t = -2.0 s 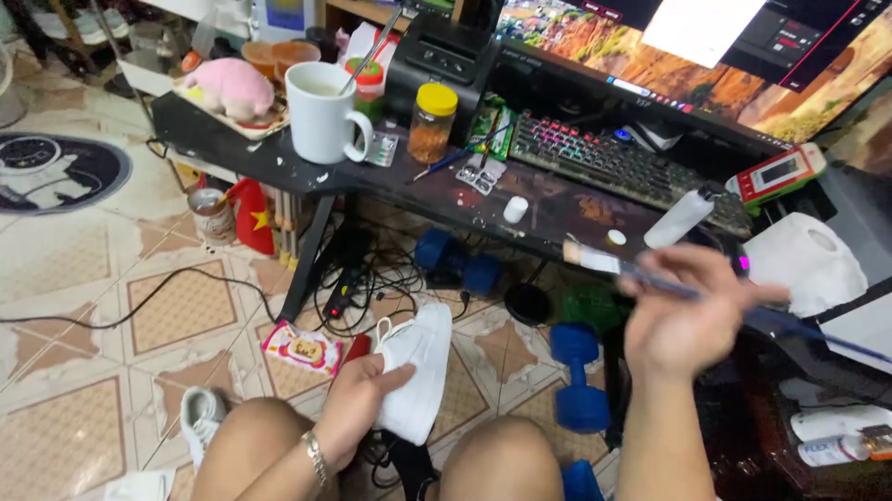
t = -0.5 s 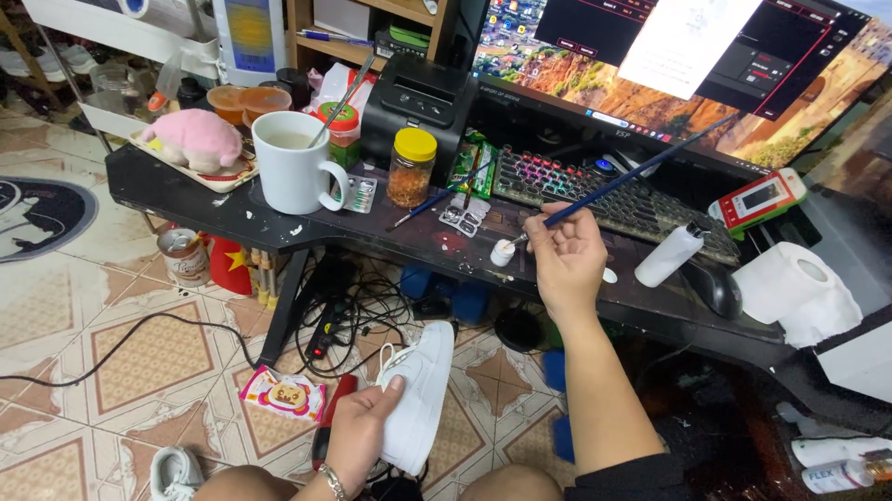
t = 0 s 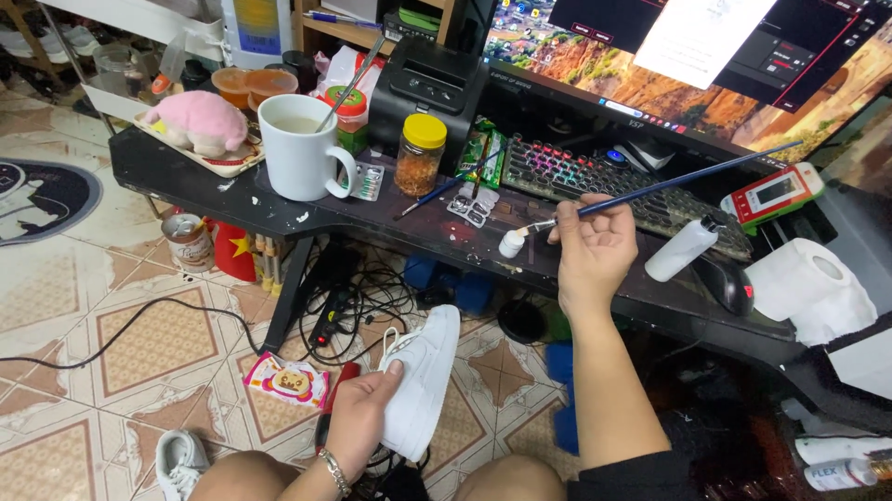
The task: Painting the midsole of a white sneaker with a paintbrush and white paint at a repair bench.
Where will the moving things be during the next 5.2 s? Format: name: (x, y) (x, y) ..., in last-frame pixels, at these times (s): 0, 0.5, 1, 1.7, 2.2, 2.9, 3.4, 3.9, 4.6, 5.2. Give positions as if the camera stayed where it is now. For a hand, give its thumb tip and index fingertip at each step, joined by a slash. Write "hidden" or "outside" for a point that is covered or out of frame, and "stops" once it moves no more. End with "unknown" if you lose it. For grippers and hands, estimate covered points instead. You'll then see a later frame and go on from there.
white sneaker: (420, 381) (423, 383) (419, 368) (412, 355) (413, 353) (412, 357) (415, 357) (419, 360) (419, 364) (393, 362)
long blue-handled paintbrush: (652, 188) (649, 190) (655, 249) (533, 403) (536, 412) (528, 415) (534, 404) (543, 403) (553, 409) (539, 394)
left hand: (400, 366)/(368, 407) (404, 367)/(367, 408) (402, 354)/(369, 388) (389, 346)/(388, 367) (387, 347)/(392, 363) (387, 349)/(390, 370) (388, 352)/(392, 367) (386, 354)/(393, 366) (390, 358)/(392, 375) (362, 358)/(364, 376)
right hand: (565, 203)/(585, 202) (563, 203)/(583, 201) (607, 225)/(619, 231) (454, 388)/(475, 402) (447, 385)/(464, 402) (430, 394)/(448, 413) (442, 380)/(457, 397) (453, 383)/(471, 400) (457, 378)/(475, 394) (434, 367)/(453, 386)

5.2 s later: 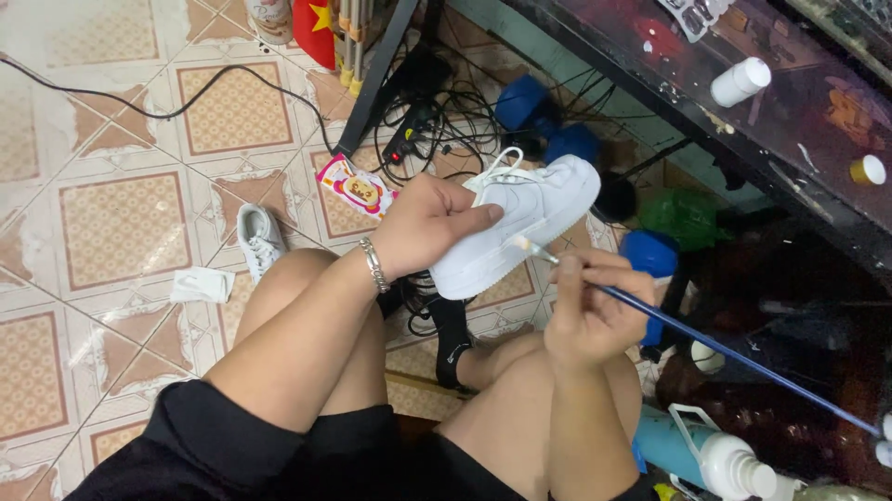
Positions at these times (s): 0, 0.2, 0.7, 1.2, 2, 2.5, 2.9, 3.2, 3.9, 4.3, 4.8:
white sneaker: (517, 223) (441, 194) (486, 203) (525, 211) (543, 211) (546, 206) (543, 202) (539, 203) (529, 207) (520, 208) (521, 214)
long blue-handled paintbrush: (695, 335) (565, 227) (620, 289) (679, 356) (692, 391) (672, 398) (694, 391) (681, 401) (650, 399) (667, 401) (650, 392)
left hand: (486, 206)/(481, 225) (416, 195)/(381, 223) (502, 175)/(499, 186) (503, 200)/(497, 218) (510, 206)/(505, 228) (509, 203)/(505, 227) (510, 199)/(493, 234) (511, 198)/(487, 235) (502, 194)/(487, 230) stops
right hand: (570, 249)/(585, 279) (386, 195)/(400, 231) (215, 211)/(250, 236) (595, 278)/(601, 303) (577, 288)/(582, 319) (565, 283)/(574, 311) (571, 293)/(581, 319) (567, 292)/(575, 318) (540, 291)/(554, 316) stops

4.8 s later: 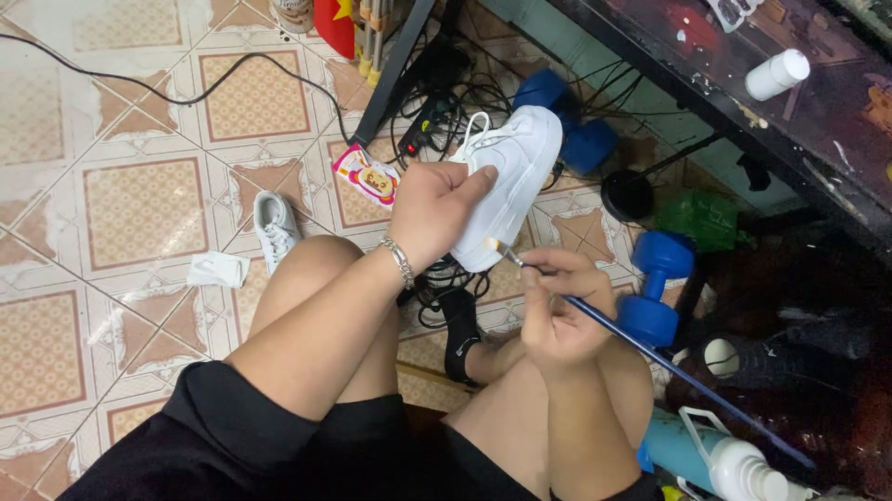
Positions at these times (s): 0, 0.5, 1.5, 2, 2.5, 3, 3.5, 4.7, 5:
white sneaker: (506, 184) (510, 184) (525, 190) (512, 177) (519, 170) (518, 166) (515, 214) (532, 223) (529, 202)
long blue-handled paintbrush: (649, 354) (646, 353) (683, 347) (684, 347) (677, 333) (682, 338) outside outside outside
left hand: (484, 171)/(471, 205) (486, 172)/(476, 205) (491, 180)/(489, 202) (484, 168)/(479, 200) (487, 167)/(477, 201) (481, 164)/(481, 189) (498, 188)/(454, 223) (511, 200)/(460, 233) (508, 181)/(457, 214)
right hand: (529, 264)/(544, 289) (514, 269)/(532, 292) (557, 265)/(572, 291) (556, 258)/(571, 285) (554, 250)/(573, 270) (558, 249)/(575, 270) outside outside (842, 188)/(861, 213)

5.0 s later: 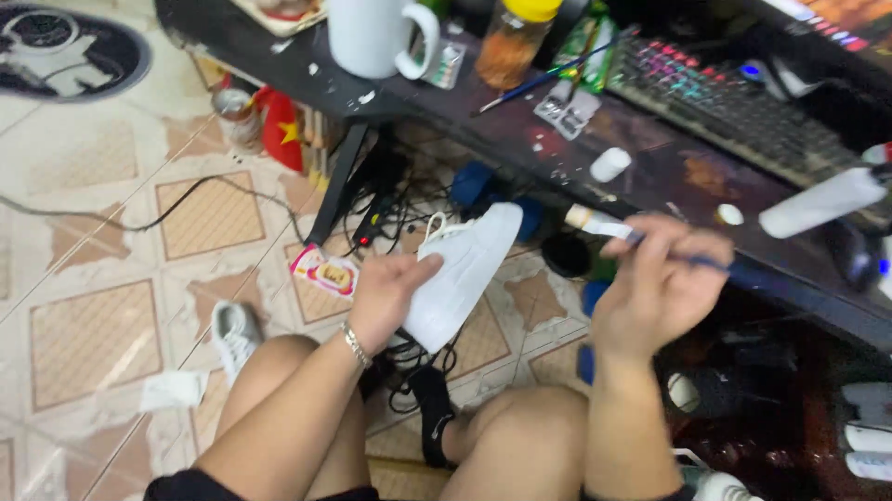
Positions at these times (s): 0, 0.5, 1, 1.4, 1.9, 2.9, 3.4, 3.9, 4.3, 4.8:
white sneaker: (460, 274) (463, 261) (464, 258) (462, 255) (459, 246) (459, 252) (459, 258) (457, 263) (456, 264) (463, 268)
long blue-handled paintbrush: (732, 271) (611, 334) (627, 347) (615, 355) (625, 363) (626, 370) (612, 367) stops
left hand: (440, 259)/(400, 293) (427, 254)/(429, 263) (427, 260)/(430, 263) (425, 257)/(428, 261) (424, 253)/(427, 265) (422, 258)/(426, 265) (436, 261)/(390, 296) (436, 263)/(393, 298) (437, 264)/(394, 299) (428, 268)/(433, 273)
right hand: (663, 234)/(681, 249) (512, 310)/(535, 325) (521, 302)/(542, 324) (510, 305)/(536, 327) (521, 303)/(542, 326) (520, 303)/(534, 325) (497, 316)/(517, 322) (487, 326)/(508, 331) (493, 314)/(512, 317) (490, 311)/(509, 335)

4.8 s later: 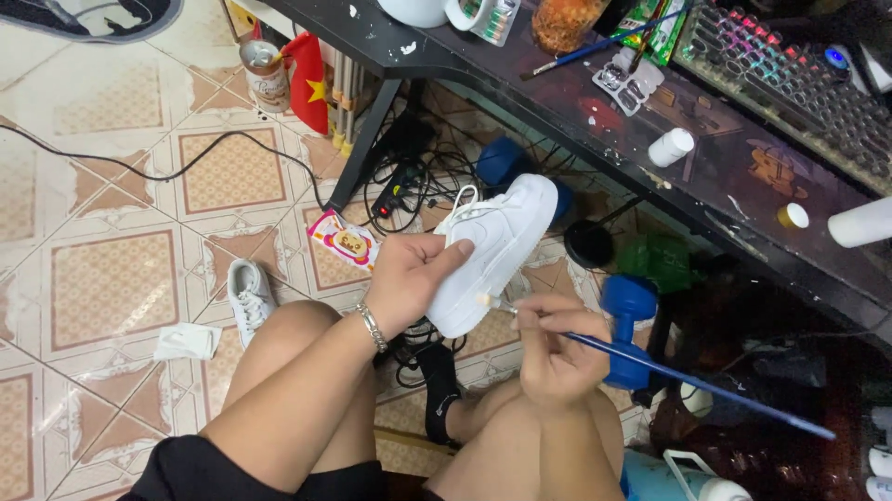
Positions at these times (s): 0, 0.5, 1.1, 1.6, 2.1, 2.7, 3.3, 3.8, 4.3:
white sneaker: (492, 252) (489, 254) (484, 248) (489, 236) (489, 237) (488, 234) (484, 234) (480, 236) (471, 240)
long blue-handled paintbrush: (655, 367) (666, 373) (674, 360) (679, 368) (672, 366) (672, 374) (671, 374) (663, 360) (648, 367)
left hand: (456, 248)/(459, 253) (455, 249)/(457, 254) (449, 242)/(452, 250) (447, 238)/(450, 247) (449, 237)/(451, 247) (448, 236)/(451, 246) stops
right hand: (523, 300)/(541, 328) (548, 291)/(556, 316) (561, 292)/(571, 315) (559, 294)/(574, 316) (546, 299)/(560, 324) (545, 299)/(556, 324) (542, 302)/(555, 330) (536, 303)/(548, 329) (524, 306)/(537, 329)

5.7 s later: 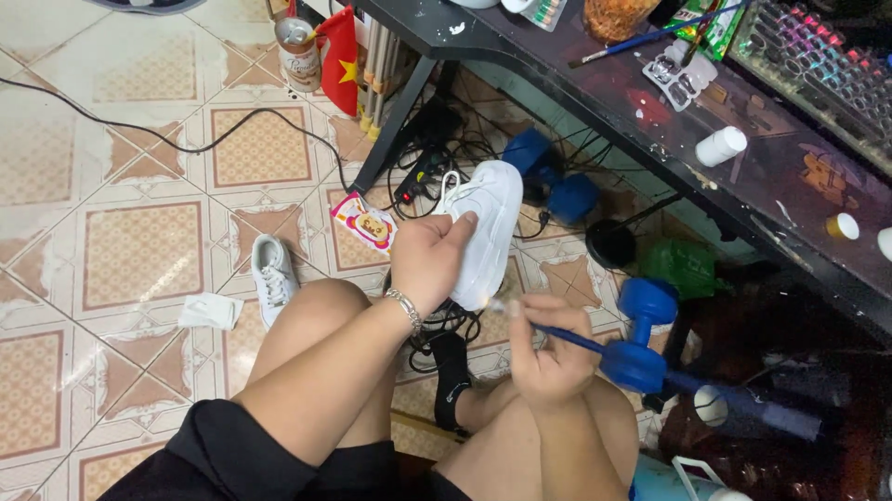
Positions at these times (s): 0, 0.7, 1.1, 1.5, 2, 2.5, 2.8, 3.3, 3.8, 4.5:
white sneaker: (481, 232) (480, 229) (478, 231) (483, 243) (484, 248) (483, 245) (482, 242) (487, 240) (516, 264) (517, 267)
long blue-handled paintbrush: (648, 366) (646, 375) (634, 378) (642, 382) (627, 386) (643, 365) (650, 375) (668, 369) outside outside
left hand: (465, 217)/(458, 254) (464, 216)/(459, 253) (463, 217)/(455, 255) (473, 218)/(442, 262) (478, 224)/(444, 264) (470, 226)/(460, 259) (465, 223)/(458, 255) (466, 222)/(457, 254) (502, 248)/(511, 265) (503, 244)/(466, 273)
right hand: (510, 298)/(524, 314) (516, 289)/(528, 304) (498, 300)/(509, 321) (512, 309)/(528, 312) (497, 327)/(508, 330) (505, 309)/(512, 326) (503, 313)/(517, 332) (538, 296)/(555, 321) outside (807, 113)/(853, 100)

